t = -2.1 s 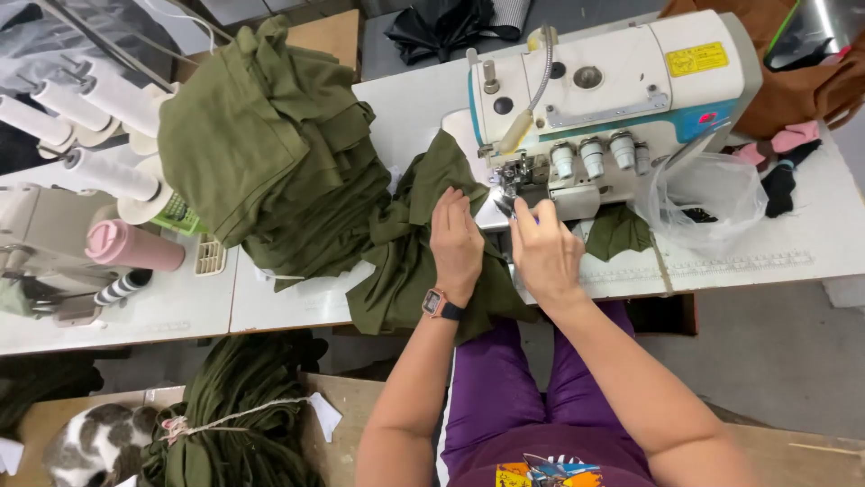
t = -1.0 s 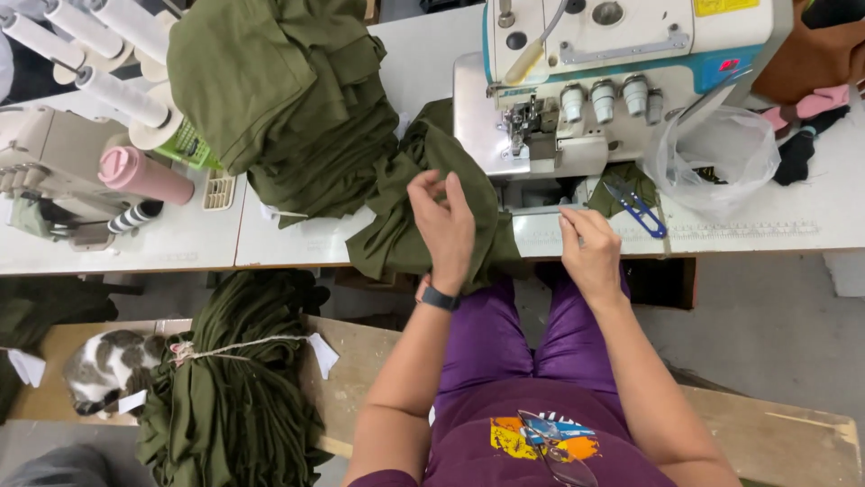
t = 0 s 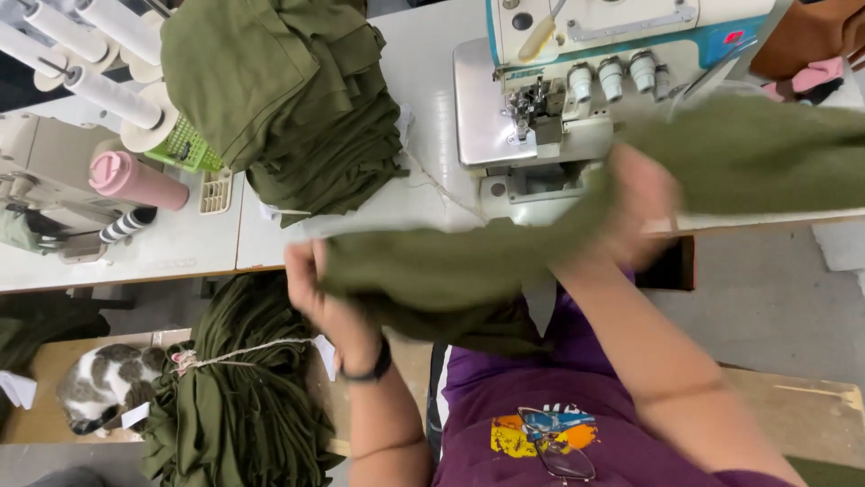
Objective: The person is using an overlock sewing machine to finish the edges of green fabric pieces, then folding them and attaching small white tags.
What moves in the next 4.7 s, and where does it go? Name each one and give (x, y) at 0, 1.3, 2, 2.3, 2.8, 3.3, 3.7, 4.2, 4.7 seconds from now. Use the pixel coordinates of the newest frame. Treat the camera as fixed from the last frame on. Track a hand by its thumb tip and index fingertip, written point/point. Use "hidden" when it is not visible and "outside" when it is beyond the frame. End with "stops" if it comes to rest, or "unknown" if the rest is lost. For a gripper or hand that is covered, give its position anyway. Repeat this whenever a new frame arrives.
green fabric garment: (520, 257) (440, 241) (463, 241) (472, 243) (511, 299) (718, 263) (573, 314) (552, 325) (554, 325)
left hand: (307, 243)/(320, 263) (384, 272)/(387, 224) (459, 283)/(453, 267) (388, 219)/(395, 227) (305, 280)/(337, 284) (435, 398)/(512, 371) (445, 326)/(444, 329) (448, 274)/(448, 259) (504, 267)/(497, 256)
right hand: (452, 167)/(442, 129) (512, 256)/(514, 261) (559, 227)/(549, 231) (526, 238)/(520, 247) (687, 287)/(658, 280) (619, 244)/(637, 214) (511, 333)/(495, 334) (521, 265)/(520, 260) (521, 261)/(526, 257)

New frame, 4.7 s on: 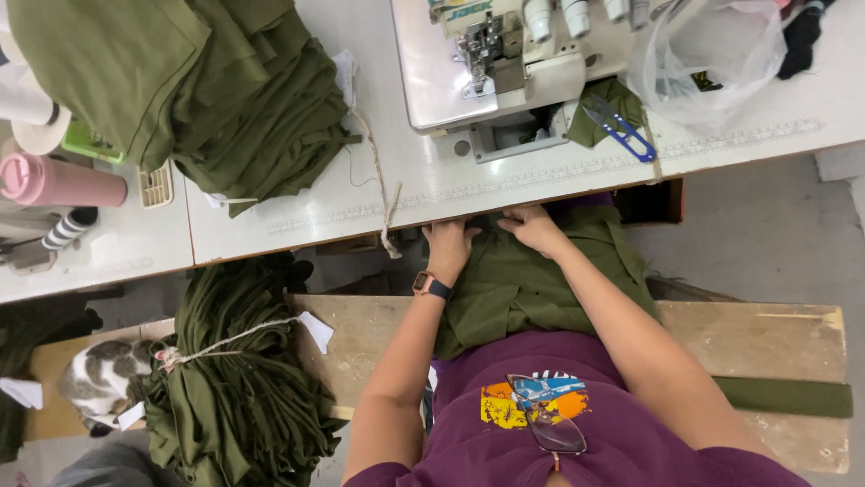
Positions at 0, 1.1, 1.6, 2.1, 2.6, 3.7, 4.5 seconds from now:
green fabric garment: (534, 284) (541, 300) (517, 270) (538, 255) (532, 263) (513, 238) (522, 265)
left hand: (478, 229)/(470, 218) (493, 253)/(488, 254) (400, 193)/(401, 211) (467, 189)/(469, 183) (456, 188)/(455, 182) (443, 172)/(436, 168) (440, 181)/(436, 182)
right hand: (495, 221)/(501, 214) (505, 246)/(498, 251) (577, 263)/(600, 265) (627, 234)/(634, 224) (481, 208)/(483, 205) (498, 171)/(499, 184) (485, 199)/(485, 198)

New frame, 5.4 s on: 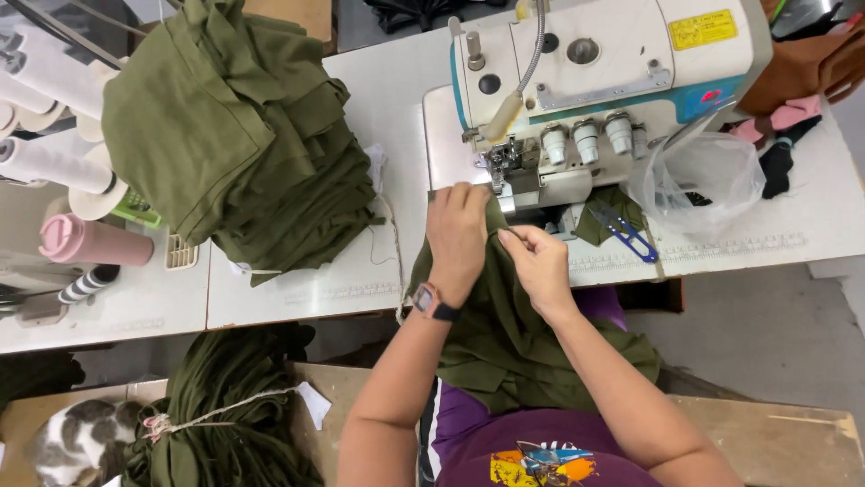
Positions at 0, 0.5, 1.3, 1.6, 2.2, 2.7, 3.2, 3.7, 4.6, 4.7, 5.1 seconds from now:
green fabric garment: (514, 325) (516, 316) (504, 312) (496, 304) (477, 273) (490, 281) (497, 280) (490, 279) (455, 263) (442, 265) (438, 256)
left hand: (488, 196)/(485, 196) (491, 204)/(489, 195) (481, 194)/(482, 185) (473, 239)/(423, 205) (425, 178)/(416, 147) (504, 219)/(506, 196) (501, 223)/(509, 196) (497, 213)/(507, 188) (322, 213)/(318, 208) (371, 171)/(374, 161) (535, 381)/(519, 358)
right hand: (504, 232)/(503, 227) (519, 227)/(517, 225) (509, 220)/(508, 219) (507, 217)/(507, 225) (505, 224)/(504, 226) (510, 229)/(500, 223) (506, 243)/(500, 228) (508, 233)/(498, 223) (515, 370)/(506, 353) (507, 378)/(499, 354) (529, 370)/(537, 370)

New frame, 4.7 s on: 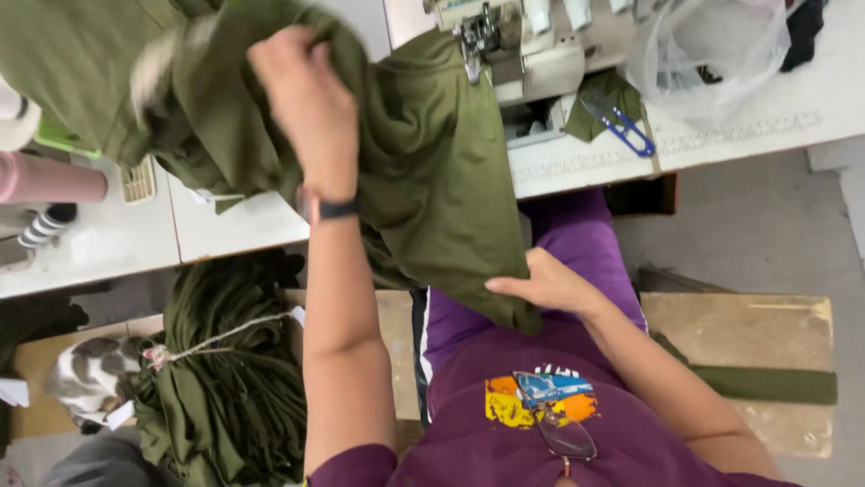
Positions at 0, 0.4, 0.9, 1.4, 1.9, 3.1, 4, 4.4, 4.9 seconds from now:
green fabric garment: (412, 169) (413, 163) (418, 176) (427, 187) (426, 184) (424, 193) (419, 201) (410, 196) (406, 205)
left hand: (314, 55)/(315, 41) (520, 287)/(503, 265) (474, 272)/(477, 265) (505, 310)/(508, 311) (493, 299)/(497, 294) (513, 346)/(532, 334) (530, 350)/(539, 358) (511, 346)/(520, 352) (498, 361)/(513, 369)
right hand: (490, 286)/(482, 263) (515, 277)/(524, 276) (520, 278)/(519, 278) (525, 310)/(522, 305) (526, 302)/(525, 297) (532, 308)/(524, 296) (504, 242)/(520, 214) (492, 199)/(503, 205) (494, 182)/(497, 155)

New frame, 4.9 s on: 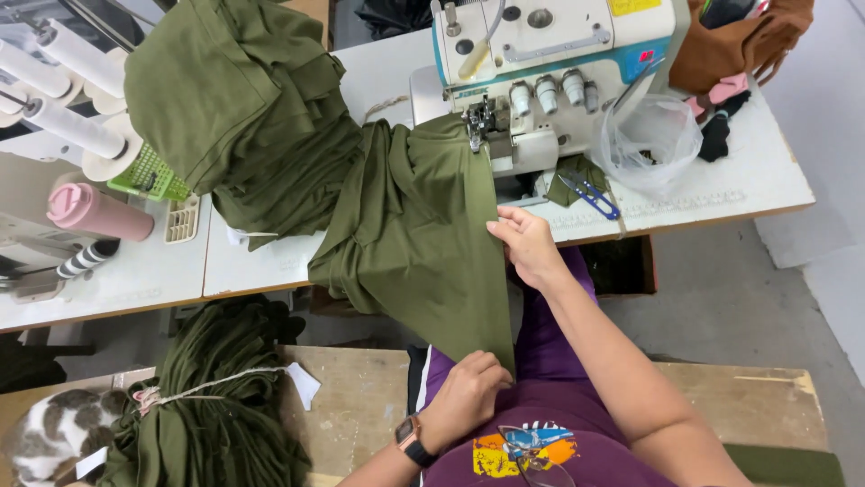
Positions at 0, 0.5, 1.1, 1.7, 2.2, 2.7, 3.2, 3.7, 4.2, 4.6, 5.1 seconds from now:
green fabric garment: (419, 237) (406, 220) (411, 200) (413, 192) (412, 193) (409, 190) (408, 189) (407, 186) (412, 180) stops
left hand: (492, 379)/(506, 385) (470, 366)/(484, 372) (464, 317)/(478, 323) (483, 254)/(479, 258) (477, 245)/(485, 252) (469, 240)/(479, 243) (466, 213)/(481, 213) (468, 207)/(481, 208) (467, 199)/(481, 202) (463, 190)/(481, 195) (464, 186)/(484, 187)
right hand: (490, 224)/(493, 208) (482, 204)/(476, 190) (478, 187)/(469, 179) (487, 193)/(483, 186) (482, 187)/(472, 186) (478, 189)/(477, 186) (476, 186)/(476, 184) (478, 195)/(472, 190) (626, 145)/(620, 140) (683, 155)/(673, 150) (679, 163)/(669, 157)

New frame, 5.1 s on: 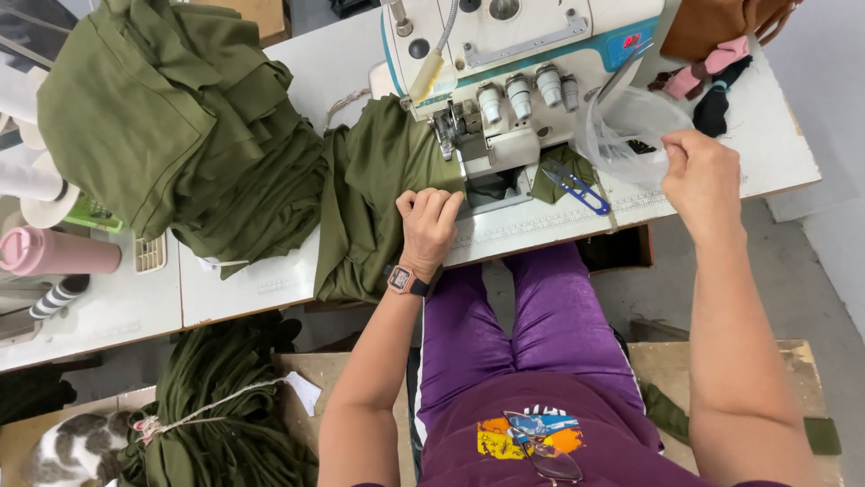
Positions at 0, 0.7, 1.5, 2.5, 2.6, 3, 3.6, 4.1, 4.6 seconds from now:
small white tag: hidden hidden hidden hidden (677, 135) (690, 129) (618, 193) (531, 218) (532, 234)
left hand: (438, 197)/(460, 196) (447, 183)/(458, 185) (447, 192)/(463, 183) (449, 196)/(464, 183) (449, 196)/(463, 183) (449, 195)/(463, 183) (446, 185)/(459, 180) (453, 177)/(456, 179) (440, 170)/(442, 174)
right hand: (675, 149)/(664, 142) (681, 161)/(667, 163) (673, 166)/(673, 154) (672, 139)/(669, 136) (675, 141)/(669, 136) (705, 135)/(699, 121) (644, 193)/(644, 187) (528, 237)/(519, 227) (543, 241)/(534, 242)

